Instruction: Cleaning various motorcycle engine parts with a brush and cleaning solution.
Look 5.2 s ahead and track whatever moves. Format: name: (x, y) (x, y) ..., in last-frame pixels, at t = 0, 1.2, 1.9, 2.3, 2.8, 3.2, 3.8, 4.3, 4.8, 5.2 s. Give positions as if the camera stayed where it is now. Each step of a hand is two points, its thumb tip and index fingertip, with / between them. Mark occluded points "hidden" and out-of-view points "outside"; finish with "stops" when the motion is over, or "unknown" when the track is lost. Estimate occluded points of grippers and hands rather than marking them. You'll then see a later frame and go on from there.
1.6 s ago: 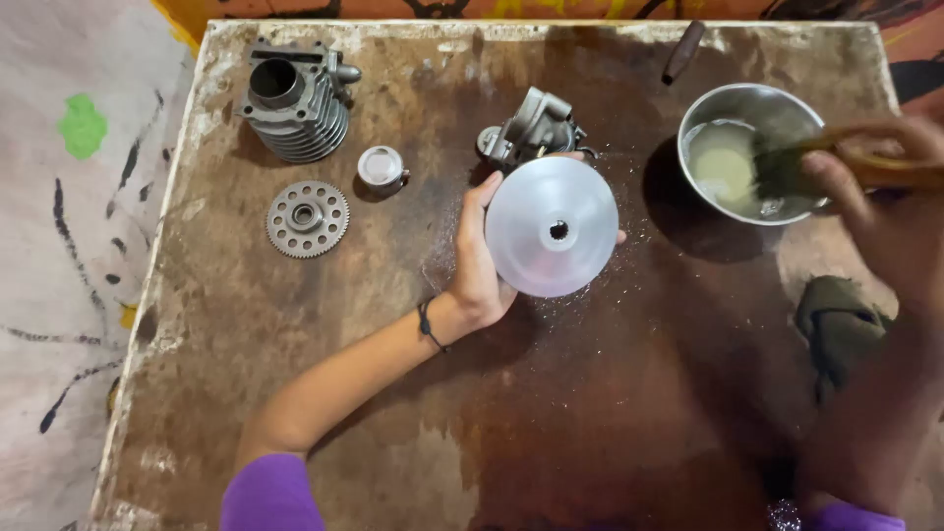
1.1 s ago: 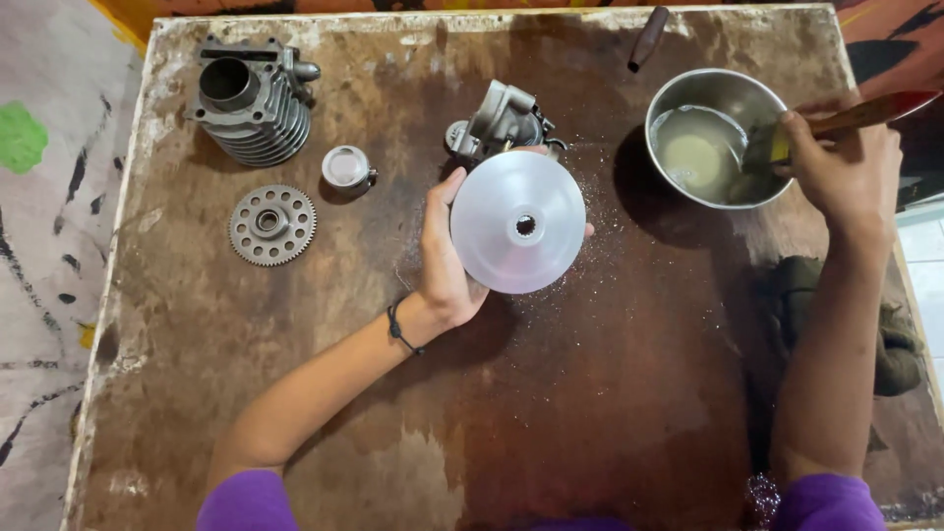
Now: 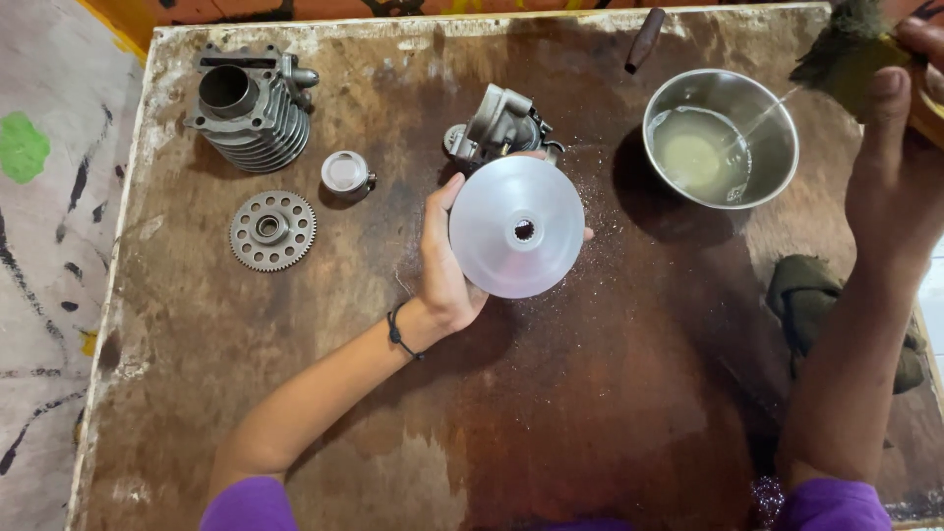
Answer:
silver conical pulley disc: (516, 227) (516, 224) (524, 228) (549, 255) (564, 280) (560, 275) (565, 269) (546, 252) (527, 232) (538, 242)
wooden paintbrush with red tip: (903, 89) (855, 134) (808, 197) (687, 287) (684, 290) (672, 297) (650, 315) (695, 316) (717, 307) (732, 256)
left hand: (451, 176)/(534, 166) (450, 171)/(534, 158) (461, 175)/(545, 164) (499, 199)/(570, 197) (517, 220)/(583, 225) (508, 214)/(564, 216) (507, 223)/(575, 230) (489, 196)/(568, 190) (458, 182)/(539, 167) (472, 191)/(547, 171)
right hand: (890, 95)/(900, 60) (799, 119)/(807, 107) (758, 174)/(768, 137) (595, 288)/(595, 246) (613, 265)/(611, 239) (601, 273)/(599, 241) (583, 305)/(577, 277) (614, 323)/(597, 298) (643, 275)/(634, 244) (653, 265)/(629, 247)

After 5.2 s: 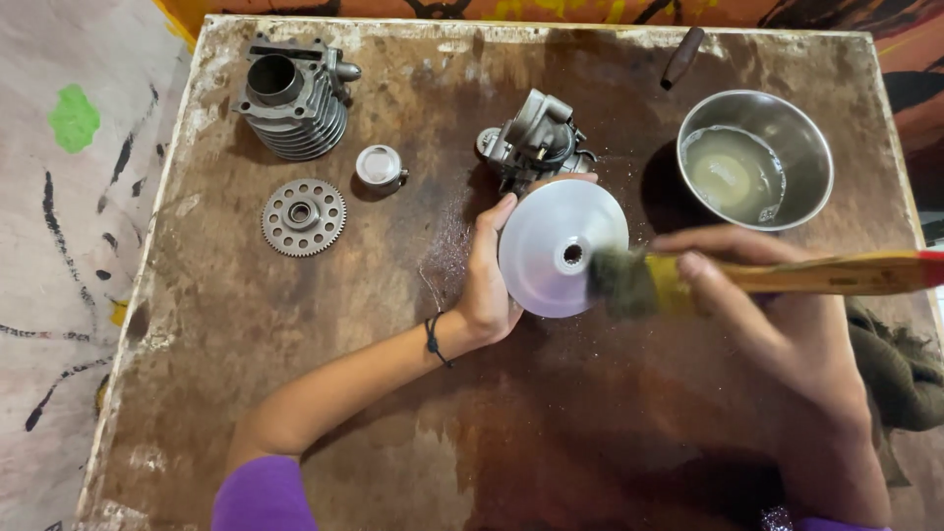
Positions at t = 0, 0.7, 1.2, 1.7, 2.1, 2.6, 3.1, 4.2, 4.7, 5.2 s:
silver conical pulley disc: (563, 249) (573, 259) (566, 244) (569, 252) (580, 269) (581, 275) (584, 281) (582, 266) (577, 262) (576, 261)
wooden paintbrush with red tip: (760, 277) (749, 303) (760, 307) (753, 307) (778, 279) (745, 293) (712, 320) (726, 355) (724, 371) (742, 314)
left hand: (503, 195)/(578, 181) (529, 200)/(600, 201) (508, 189)/(585, 180) (516, 191)/(598, 189) (540, 208)/(613, 212) (542, 214)/(611, 222) (557, 223)/(606, 232) (537, 195)/(614, 208) (529, 204)/(599, 206) (527, 200)/(604, 202)
right hand: (678, 280)/(655, 261) (678, 263)/(679, 217) (660, 306)/(646, 279) (664, 319)/(644, 289) (699, 273)/(678, 245) (667, 270)/(715, 235) (656, 316)/(634, 299) (689, 341)/(677, 319) (653, 362)/(651, 354) (678, 307)/(680, 318)

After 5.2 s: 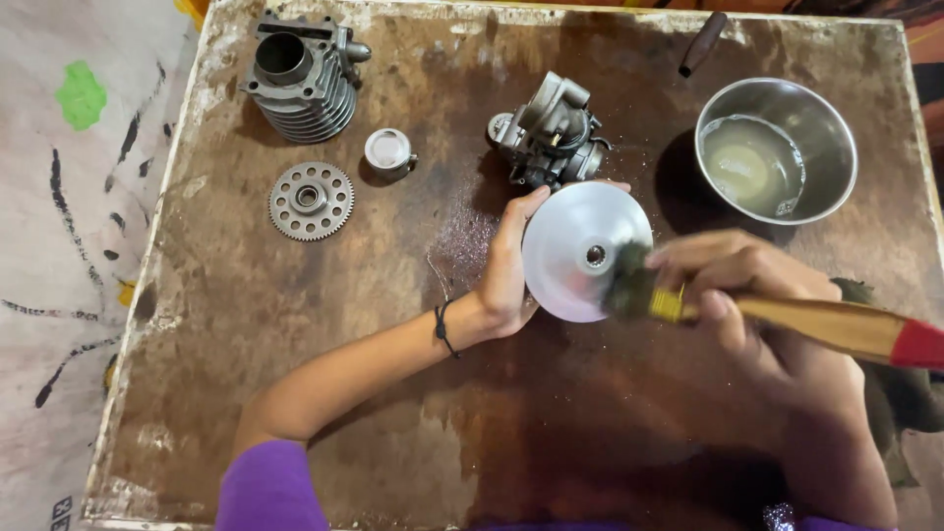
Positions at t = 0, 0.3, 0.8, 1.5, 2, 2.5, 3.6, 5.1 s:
silver conical pulley disc: (587, 252) (586, 259) (589, 262) (587, 263) (578, 241) (559, 216) (575, 240) (594, 265)
wooden paintbrush with red tip: (760, 311) (740, 335) (766, 323) (759, 302) (790, 305) (732, 319) (748, 355) (770, 333)
left hand: (539, 188)/(618, 192) (539, 200)/(605, 206) (544, 198)/(621, 204) (539, 200)/(608, 207) (519, 181)/(597, 174) (481, 178)/(550, 160) (514, 186)/(598, 168) (550, 203)/(631, 206)
right hand: (693, 303)/(693, 314) (666, 326)/(674, 332) (701, 316)/(701, 326) (703, 279)/(698, 281) (725, 279)/(715, 283) (660, 320)/(665, 281) (680, 338)/(687, 290) (719, 320)/(724, 272)

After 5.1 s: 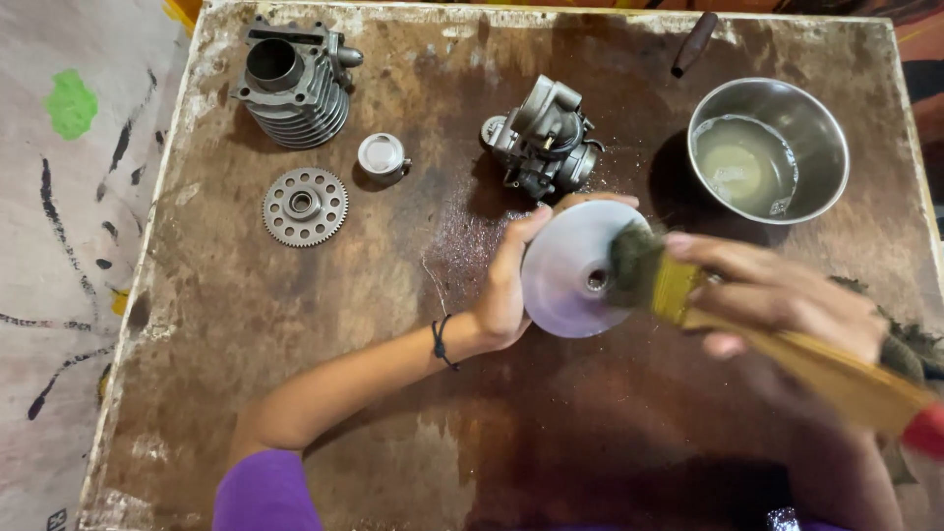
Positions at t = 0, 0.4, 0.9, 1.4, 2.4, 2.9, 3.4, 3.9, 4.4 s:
silver conical pulley disc: (586, 268) (593, 272) (582, 267) (591, 275) (606, 30) (614, 15) (618, 28) (613, 27) (627, 31)
wooden paintbrush with red tip: (760, 335) (746, 328) (741, 313) (743, 327) (865, 190) (853, 157) (823, 207) (820, 216) (846, 203)
left hand: (540, 208)/(622, 209) (549, 212)/(599, 223) (545, 207)/(614, 212) (554, 210)/(621, 220) outside outside outside outside outside
right hand: (709, 323)/(714, 275) (678, 335)/(676, 298) (675, 294)/(677, 264) (702, 333)/(692, 300) (765, 187)/(788, 140) (782, 152)/(806, 92) (761, 166)/(781, 131) (759, 152)/(796, 122) (742, 200)/(768, 157)

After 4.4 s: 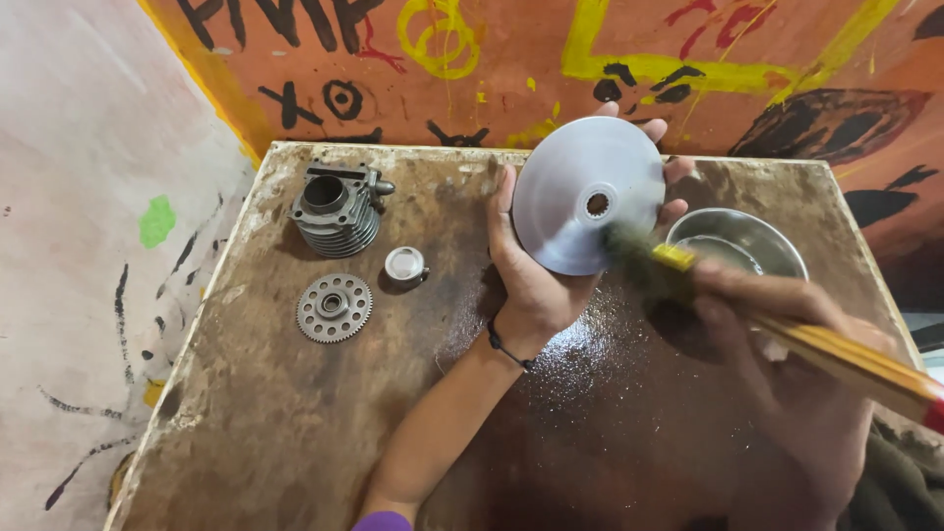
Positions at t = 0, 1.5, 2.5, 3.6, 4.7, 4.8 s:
silver conical pulley disc: (588, 196) (591, 197) (609, 203) (593, 201) (643, 233) (636, 236)
wooden paintbrush with red tip: (767, 320) (744, 328) (723, 326) (633, 388) (728, 352) (745, 334)
left hand: (498, 166)/(607, 130) (500, 151)/(597, 144) (540, 154)/(614, 119) (521, 163)/(599, 125) (601, 174)/(679, 168) (600, 169)/(684, 174)
right hand: (691, 315)/(704, 283) (697, 283)/(711, 268) (668, 267)/(656, 256) (689, 298)/(693, 296) (665, 310)/(677, 296) (669, 325)/(676, 296)

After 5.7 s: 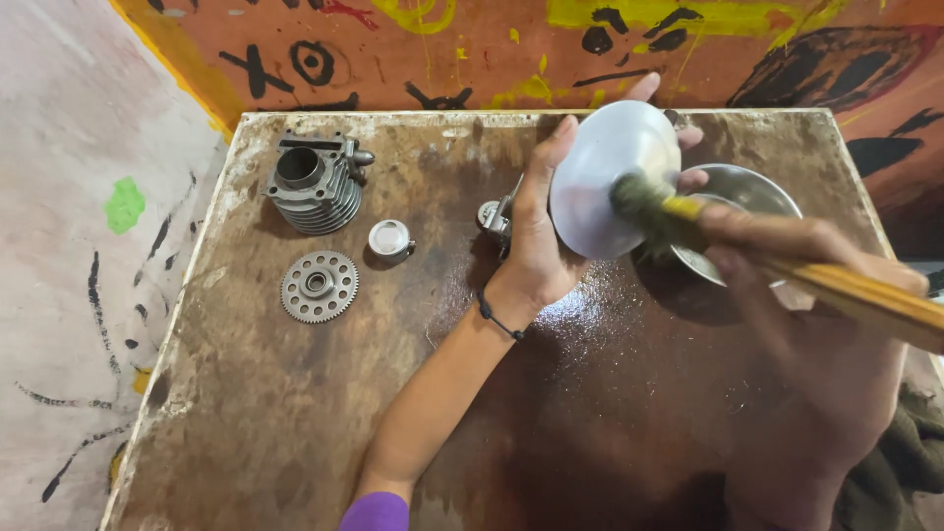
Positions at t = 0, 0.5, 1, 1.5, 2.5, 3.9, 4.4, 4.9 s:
silver conical pulley disc: (615, 180) (617, 178) (622, 182) (623, 184) (618, 182) (625, 187) (613, 182) (586, 165)
wooden paintbrush with red tip: (774, 258) (775, 267) (765, 265) (749, 292) (781, 272) (779, 280) (747, 310) (770, 292)
left hand: (559, 117)/(647, 89) (549, 127)/(642, 86) (550, 139)/(640, 95) (549, 130)/(647, 97) (534, 127)/(636, 91) (542, 136)/(643, 98) (533, 134)/(639, 90) (496, 128)/(592, 81)
right hand: (705, 252)/(717, 228) (706, 244)/(727, 237) (714, 222)/(736, 216) (714, 240)/(726, 231) (726, 257)/(741, 247) (709, 265)/(727, 246) (694, 296)/(695, 259) (716, 262)/(730, 237)

